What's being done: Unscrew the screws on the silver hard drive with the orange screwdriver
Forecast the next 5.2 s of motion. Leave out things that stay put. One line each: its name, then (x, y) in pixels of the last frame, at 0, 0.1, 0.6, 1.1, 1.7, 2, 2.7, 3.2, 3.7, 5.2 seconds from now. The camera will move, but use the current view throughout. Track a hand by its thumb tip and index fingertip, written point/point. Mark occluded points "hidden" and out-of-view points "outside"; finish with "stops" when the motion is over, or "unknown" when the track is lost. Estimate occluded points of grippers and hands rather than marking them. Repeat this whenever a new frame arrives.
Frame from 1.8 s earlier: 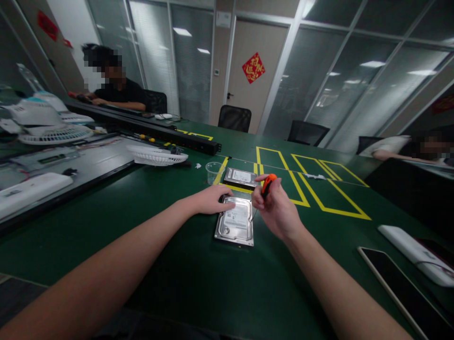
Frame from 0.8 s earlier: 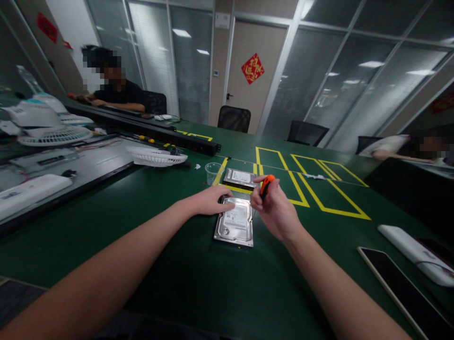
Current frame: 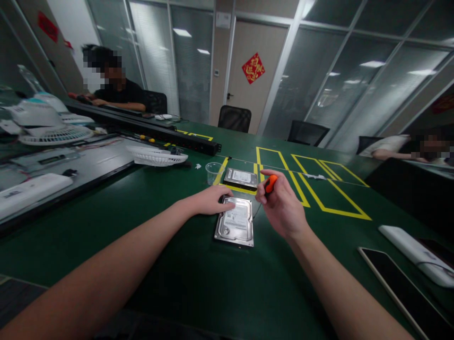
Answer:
orange and black screwdriver: (268, 190) (271, 188) (265, 214) (260, 217) (260, 216) (261, 212) stops
right hand: (277, 176)/(263, 173) (280, 175)/(266, 176) (259, 223)/(259, 222) (254, 226)/(258, 227) (257, 223)/(259, 220) (253, 218)/(254, 219) (250, 218)/(255, 220) (252, 220)/(254, 222) stops

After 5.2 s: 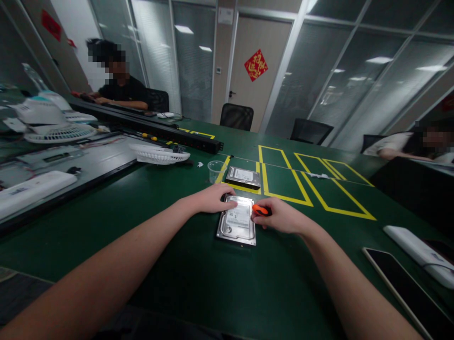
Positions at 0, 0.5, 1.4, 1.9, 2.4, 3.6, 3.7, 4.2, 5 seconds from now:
orange and black screwdriver: (263, 211) (264, 209) (264, 210) (264, 210) (287, 186) (270, 190) stops
right hand: (255, 221)/(258, 221) (253, 218)/(257, 219) (254, 219)/(257, 220) (254, 220)/(257, 220) (291, 170)/(280, 171) (275, 177)/(272, 177) stops

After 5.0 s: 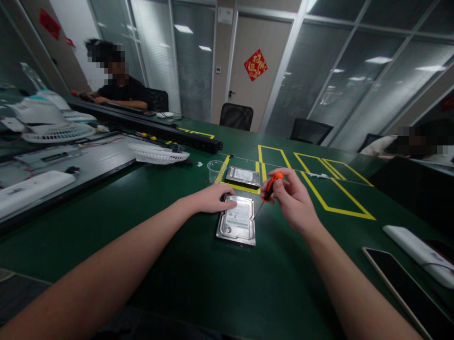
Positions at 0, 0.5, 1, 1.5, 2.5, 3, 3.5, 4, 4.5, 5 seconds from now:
right hand: (274, 179)/(269, 177) (274, 179)/(270, 177) (275, 179)/(264, 171) (273, 181)/(270, 173) (283, 174)/(268, 171) stops

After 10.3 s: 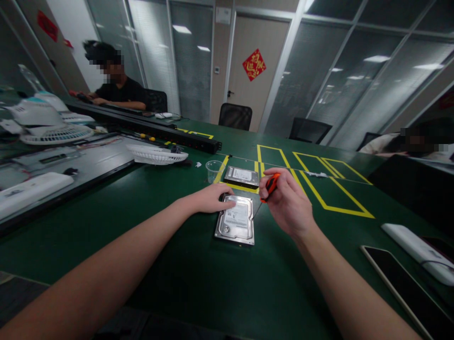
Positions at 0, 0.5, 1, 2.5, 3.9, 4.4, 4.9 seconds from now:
right hand: (280, 173)/(269, 174) (281, 173)/(270, 175) (281, 174)/(270, 175) (280, 174)/(269, 176) (281, 173)/(267, 173) (274, 176)/(266, 175) (270, 178)/(269, 178)

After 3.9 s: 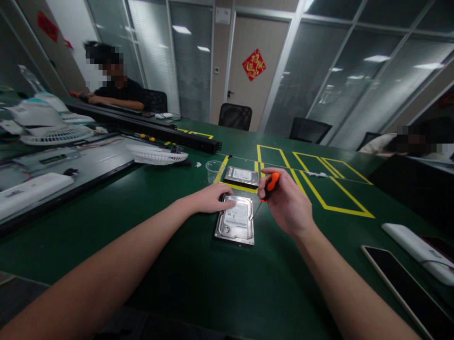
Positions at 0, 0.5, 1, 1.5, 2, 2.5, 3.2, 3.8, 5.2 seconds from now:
right hand: (281, 173)/(267, 173) (274, 175)/(266, 174) (270, 178)/(269, 177) (273, 176)/(270, 176) (277, 173)/(267, 175) (273, 176)/(269, 177) (274, 175)/(270, 176) (279, 173)/(266, 172) (277, 173)/(264, 173)

